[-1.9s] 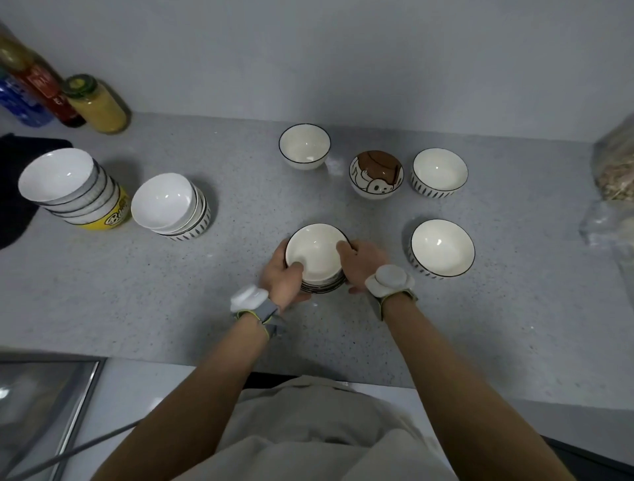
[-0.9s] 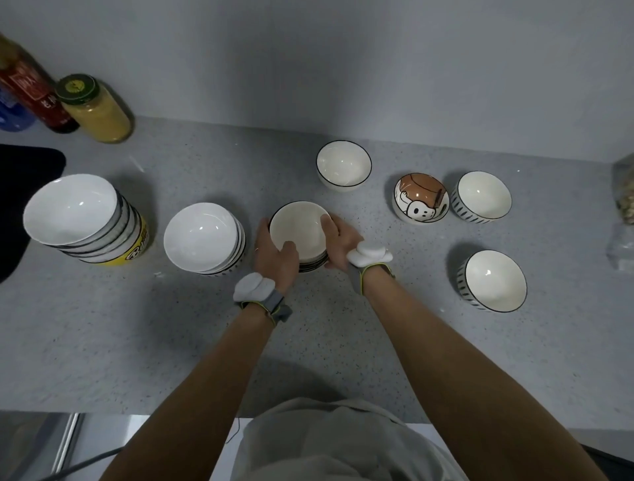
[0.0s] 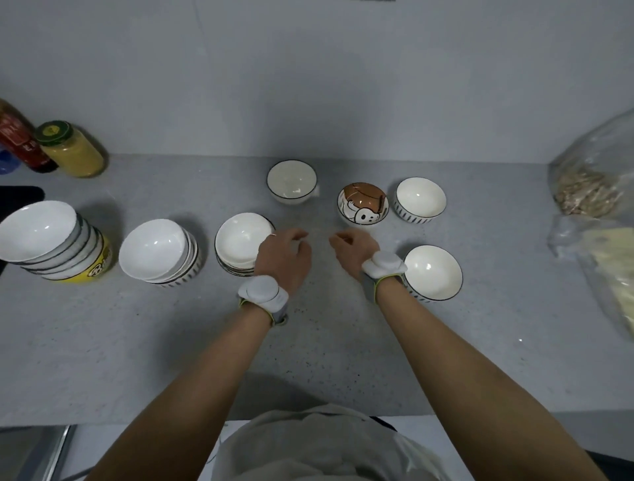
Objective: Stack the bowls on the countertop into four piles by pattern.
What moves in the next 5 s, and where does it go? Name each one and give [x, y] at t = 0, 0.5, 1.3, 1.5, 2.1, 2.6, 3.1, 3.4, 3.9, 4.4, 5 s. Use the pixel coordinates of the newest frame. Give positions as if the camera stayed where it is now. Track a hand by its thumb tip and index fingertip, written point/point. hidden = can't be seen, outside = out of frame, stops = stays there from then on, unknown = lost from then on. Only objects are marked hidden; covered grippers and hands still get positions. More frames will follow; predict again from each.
bowl with brown cartoon design: [363, 204] [363, 204] [363, 203] [360, 214] [350, 275] [354, 278] [357, 280] hidden hidden hidden hidden
white bowl with black stripes: [432, 274] [425, 274] [411, 245] [404, 239] [352, 256] [349, 259] [350, 262] [349, 274] stops
white bowl with black stripes: [420, 199] [420, 199] [420, 199] [420, 199] [420, 199] [420, 199] [420, 199] [420, 199] [421, 198] [417, 199] [366, 234]
plain white bowl with black rim: [291, 181] [291, 181] [291, 181] [291, 181] [291, 181] [291, 181] [291, 181] [291, 181] [294, 176] [310, 186] [300, 191]
left hand: [303, 240]/[305, 231] [395, 260]/[394, 258] [356, 215]/[351, 211] [350, 228]/[345, 216] [335, 251]/[347, 269] [334, 243]/[331, 240] [332, 236]/[338, 242] [321, 207]/[313, 200] [310, 186]/[314, 201] [307, 201]/[303, 197] [289, 210]/[275, 189]
right hand: [332, 237]/[331, 244] [445, 256]/[443, 250] [447, 227]/[436, 222] [439, 221]/[428, 213] [386, 235]/[377, 233] [382, 242]/[375, 239] [377, 231]/[372, 234] [411, 211]/[401, 220] [421, 216]/[424, 219] [428, 219]/[421, 215] [393, 234]/[387, 221]

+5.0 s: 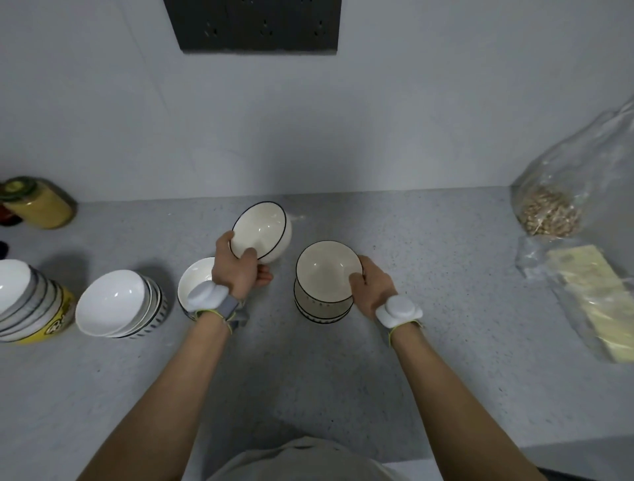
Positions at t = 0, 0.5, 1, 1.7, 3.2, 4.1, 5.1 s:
white bowl with black stripes: [323, 307] [323, 307] [323, 307] [318, 315] [294, 309] [295, 287] [310, 302]
white bowl with black stripes: [328, 272] [327, 286] [327, 311] [318, 311] [289, 303] [277, 280] [311, 271]
plain white bowl with black rim: [262, 232] [293, 246] [330, 281] [314, 281] [295, 270] [352, 274] [319, 313]
left hand: [248, 253]/[235, 233] [272, 264]/[269, 233] [304, 279]/[304, 250] [293, 278]/[295, 272] [247, 281]/[265, 286] [283, 303]/[280, 294] [296, 285]/[298, 271]
right hand: [354, 270]/[349, 257] [350, 284]/[346, 269] [371, 266]/[350, 289] [332, 273]/[330, 279] [321, 262]/[316, 258] [372, 282]/[366, 286] [347, 274]/[339, 293]

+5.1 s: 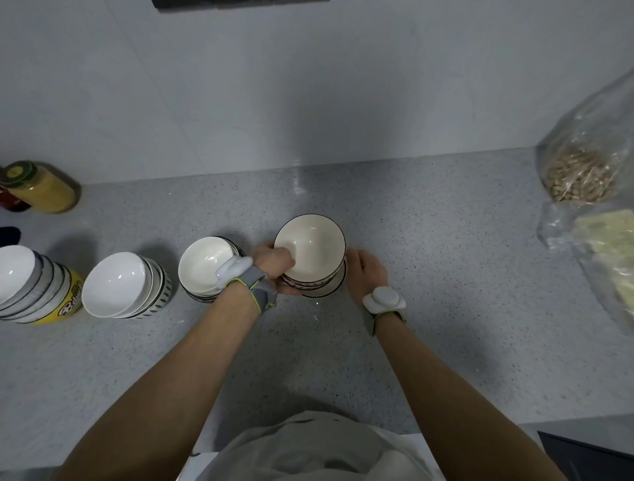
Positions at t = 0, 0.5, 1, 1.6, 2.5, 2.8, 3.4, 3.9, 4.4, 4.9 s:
white bowl with black stripes: [312, 280] [316, 281] [320, 282] [320, 285] [316, 283] [315, 284] [301, 279] [296, 278] [293, 279] [285, 267]
white bowl with black stripes: [310, 249] [313, 251] [316, 252] [317, 254] [314, 250] [316, 251] [295, 248] [290, 244] stops
plain white bowl with black rim: [326, 288] [326, 288] [326, 288] [326, 288] [316, 291] [317, 291] [303, 287] [298, 284] [295, 285] [288, 276]
right hand: [350, 250]/[341, 270] [354, 250]/[340, 264] [351, 246]/[342, 270] [354, 238]/[334, 250] [334, 240]/[331, 262] [336, 244]/[332, 267] [322, 236]/[312, 250] [313, 240]/[310, 246] [315, 242]/[311, 252] [275, 307]/[279, 314]

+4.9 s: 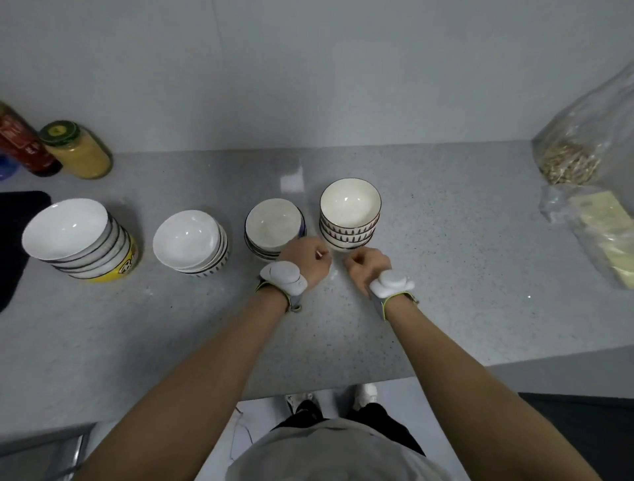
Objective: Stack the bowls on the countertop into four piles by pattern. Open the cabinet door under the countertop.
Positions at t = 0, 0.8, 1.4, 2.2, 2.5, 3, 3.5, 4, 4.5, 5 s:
gray cabinet door with black edge: hidden [269, 388] [269, 388] [270, 384] [271, 382] [286, 405] [310, 438] [344, 435] [368, 439] [368, 439]
left hand: [328, 251]/[326, 254] [253, 436]/[247, 429] outside [70, 476]/[83, 468] outside/[79, 478] outside outside outside outside outside
right hand: [346, 257]/[346, 266] [274, 414]/[276, 401] outside unknown

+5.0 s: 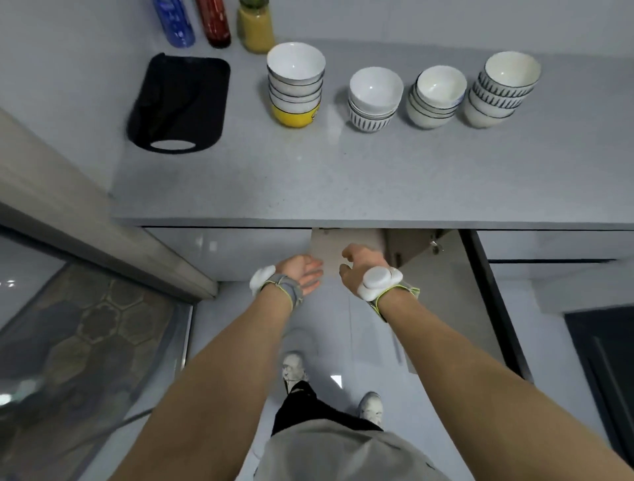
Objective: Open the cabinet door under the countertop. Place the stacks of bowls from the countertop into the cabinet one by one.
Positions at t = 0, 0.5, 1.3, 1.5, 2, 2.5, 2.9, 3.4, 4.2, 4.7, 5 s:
gray cabinet door with black edge: [238, 253] [228, 248] [201, 276] [196, 287] [175, 286] [158, 302] [141, 312] stops
left hand: [312, 260]/[320, 258] [294, 238]/[296, 228] [253, 325]/[251, 325] [227, 348]/[224, 347] [153, 389]/[146, 381] [103, 410]/[63, 385] [176, 368]/[177, 356] [314, 296]/[313, 290] [337, 158]/[336, 160] [265, 54]/[269, 77] [290, 75]/[282, 78]
right hand: [344, 259]/[345, 248] [338, 246]/[340, 238] [298, 329]/[296, 321] [281, 344]/[283, 334] [182, 375]/[193, 357] [166, 386]/[180, 368] [220, 366]/[229, 351] [378, 303]/[374, 293] [384, 162]/[382, 163] [316, 49]/[325, 82] [306, 66]/[311, 84]

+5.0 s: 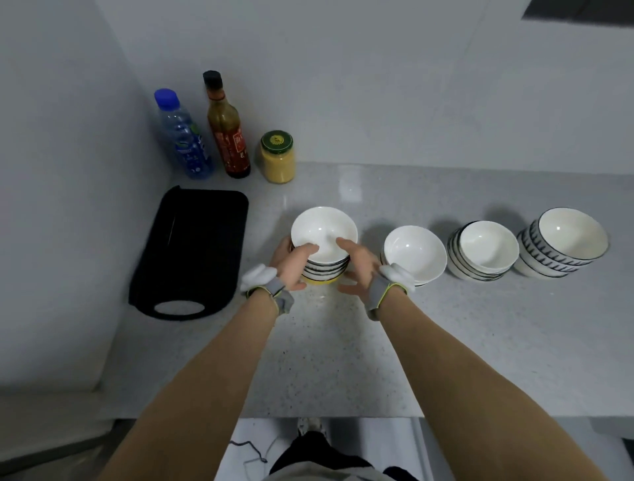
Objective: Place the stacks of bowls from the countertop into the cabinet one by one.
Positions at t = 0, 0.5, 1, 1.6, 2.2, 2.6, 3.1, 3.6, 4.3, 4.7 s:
stack of white bowls with yellow bottom bowl: [323, 244] [323, 243] [329, 262] [405, 374] outside outside [392, 423] [375, 379] [372, 366] [371, 361]
left hand: [317, 246]/[306, 239] [317, 255]/[312, 244] [319, 280]/[315, 256] [408, 411]/[388, 366] outside outside/[425, 472] [389, 437]/[381, 409] [369, 392]/[369, 376] [366, 375]/[366, 366] [367, 369]/[365, 361]
right hand: [335, 240]/[339, 247] [330, 256]/[333, 247] [339, 283]/[343, 258] [427, 410]/[419, 366] outside outside [398, 441]/[402, 422] [380, 392]/[379, 381] [376, 376]/[376, 369] [377, 365]/[377, 366]

